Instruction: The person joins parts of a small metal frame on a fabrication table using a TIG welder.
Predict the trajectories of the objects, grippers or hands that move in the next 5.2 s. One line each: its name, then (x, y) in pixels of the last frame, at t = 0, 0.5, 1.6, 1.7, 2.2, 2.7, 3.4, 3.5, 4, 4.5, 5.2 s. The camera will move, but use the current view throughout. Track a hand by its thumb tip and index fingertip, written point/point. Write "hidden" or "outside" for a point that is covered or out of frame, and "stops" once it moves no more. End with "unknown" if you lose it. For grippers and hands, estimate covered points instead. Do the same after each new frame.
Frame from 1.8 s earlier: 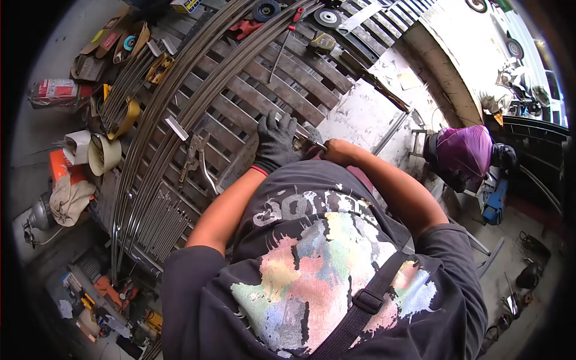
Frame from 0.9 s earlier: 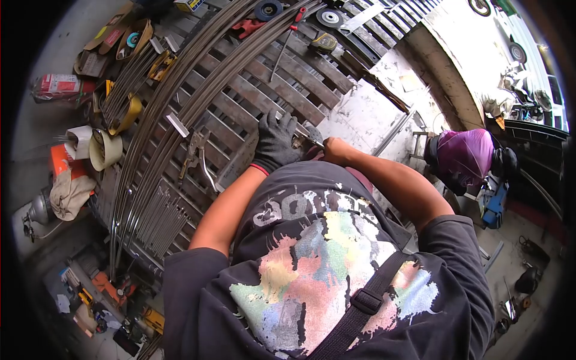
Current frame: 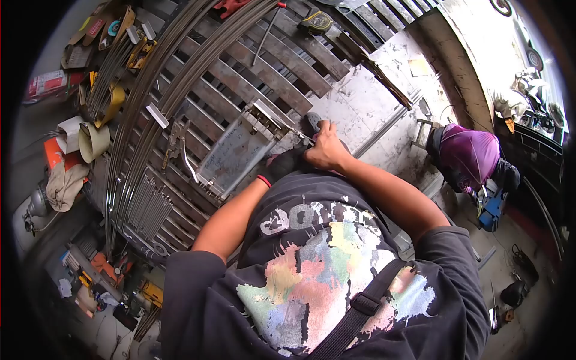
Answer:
long-nose locking pliers: (304, 137) (311, 141) (318, 147) (318, 148) (319, 147) (316, 144) (313, 141) (311, 142) (314, 142) (321, 148) (312, 141)
left hand: (302, 145)/(315, 145) (312, 142)/(325, 141) (312, 141)/(322, 139) (312, 140)/(321, 138) (311, 141)/(322, 140) (312, 140)/(323, 138) (315, 144)/(322, 145) (313, 139)/(320, 144) stops
right hand: (309, 155)/(318, 131) (323, 147)/(324, 137) (331, 164)/(339, 163) (330, 165)/(336, 163) (330, 164)/(341, 157) (330, 156)/(325, 138) (312, 155)/(328, 137) (317, 153)/(334, 147) (319, 148)/(331, 158) (330, 152)/(333, 164) (317, 155)/(322, 142)

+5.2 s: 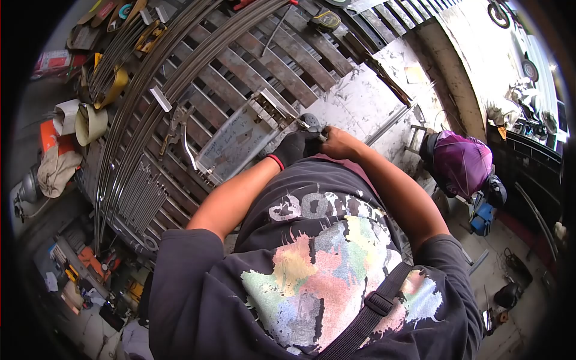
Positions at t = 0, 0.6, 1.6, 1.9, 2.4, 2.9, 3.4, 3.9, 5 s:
long-nose locking pliers: (315, 132) (309, 128) (302, 124) (302, 125) (302, 124) (308, 129) (313, 134) stops
locking pliers with curved silver handle: (179, 131) (179, 131) (179, 131) (179, 131) (179, 131) (179, 131) (179, 131) (179, 131) (185, 199)
left hand: (314, 132)/(324, 133) (315, 146)/(320, 138) (287, 127)/(287, 104) (287, 126)/(286, 104) (287, 127)/(285, 105) (282, 129)/(271, 93) (234, 188)/(230, 176) (241, 219)/(236, 212) (169, 224)/(153, 196)
right hand: (320, 147)/(324, 135) (317, 145)/(327, 135) (313, 145)/(317, 142) (306, 143)/(314, 138) (306, 143)/(314, 138) (306, 143)/(317, 127) (319, 103)/(321, 100) (210, 152)/(208, 142) (192, 245)/(195, 233)

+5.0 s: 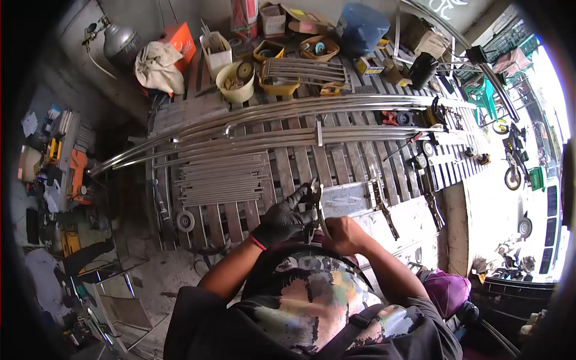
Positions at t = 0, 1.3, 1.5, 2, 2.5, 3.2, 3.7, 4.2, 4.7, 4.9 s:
locking pliers with curved silver handle: (316, 209) (350, 241) (340, 255) (320, 253) (317, 260) (339, 270) (342, 280) (340, 265) (333, 270) (327, 271)
short shiny metal bar: (319, 133) (319, 133) (319, 133) (319, 133) (319, 133) (320, 137) (321, 132) (299, 181) (298, 221) (298, 218)
left hand: (310, 214)/(305, 186) (306, 195)/(307, 173) (294, 212)/(299, 189) (302, 207)/(304, 186) (301, 210)/(305, 192) (323, 136)/(329, 133) (324, 139)/(313, 138) (308, 181)/(307, 181) (296, 219)/(305, 217) (292, 219)/(305, 217)
right hand: (323, 240)/(324, 234) (352, 265)/(349, 248) (341, 271)/(339, 268) (322, 265)/(317, 267) (319, 275)/(313, 271) (338, 284)/(333, 280) (341, 293)/(335, 290) (341, 273)/(337, 277) (334, 282)/(328, 283) (329, 282)/(323, 282)

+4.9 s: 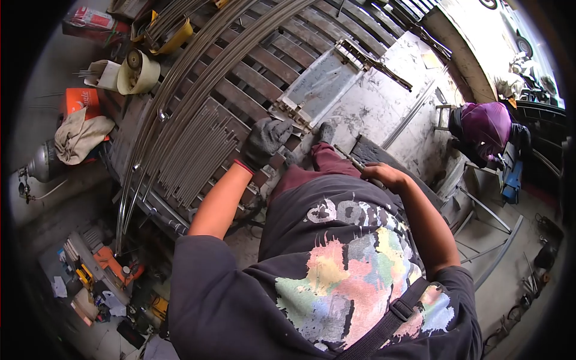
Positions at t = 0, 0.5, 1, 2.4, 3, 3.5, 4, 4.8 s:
locking pliers with curved silver handle: (357, 166) (338, 165) (325, 156) (319, 154) (317, 151) (336, 162) (278, 76) (266, 66)
short shiny metal bar: (290, 131) (287, 124) (290, 123) (290, 128) (287, 123) (290, 123) (289, 120) hidden
left hand: (281, 138)/(291, 128) (282, 143)/(290, 126) (286, 144)/(293, 127) (285, 140)/(293, 124) (289, 139)/(292, 124) (288, 139)/(291, 125) (288, 139)/(289, 126) (332, 86)/(332, 66)
right hand: (367, 177)/(361, 181) (348, 178)/(344, 180) (329, 166)/(331, 171) (328, 169)/(327, 162) (326, 172)/(332, 169) (355, 182)/(357, 185) (301, 83)/(293, 61) (400, 85)/(405, 82)

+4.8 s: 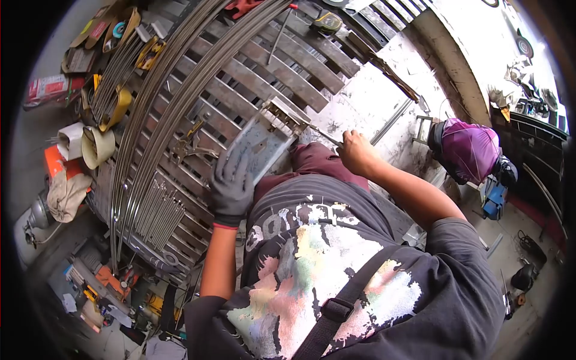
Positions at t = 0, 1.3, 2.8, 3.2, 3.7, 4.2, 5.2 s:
long-nose locking pliers: (328, 138) (317, 131) (347, 143) (337, 134) (329, 125) (346, 130) (292, 18)
left hand: (247, 174)/(244, 157) (300, 134)/(291, 94) (283, 155)/(266, 121) (286, 151)/(269, 115) (287, 151)/(268, 115) (285, 149)/(265, 111) (251, 35)/(273, 17)
right hand: (339, 148)/(348, 140) (331, 139)/(332, 140) (361, 159)/(355, 152) (354, 149)/(351, 153) (342, 137)/(333, 129) (366, 139)/(357, 141) (394, 63)/(417, 42)

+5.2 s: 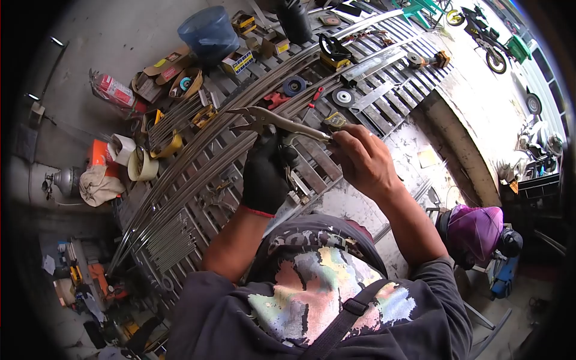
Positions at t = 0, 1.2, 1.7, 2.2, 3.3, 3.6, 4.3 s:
long-nose locking pliers: (281, 124) (343, 210) (330, 208) (326, 206) (323, 205) (323, 205) (342, 219)
left hand: (264, 130)/(277, 121) (302, 197)/(303, 171) (297, 201)/(300, 182) (296, 201)/(300, 184) (297, 200)/(301, 183) (308, 201)/(313, 185) (331, 216)/(332, 216)
right hand: (331, 148)/(336, 133) (347, 229)/(345, 219) (338, 218)/(341, 223) (334, 215)/(337, 220) (323, 216)/(335, 217) (321, 216)/(335, 209) (352, 213)/(348, 219)

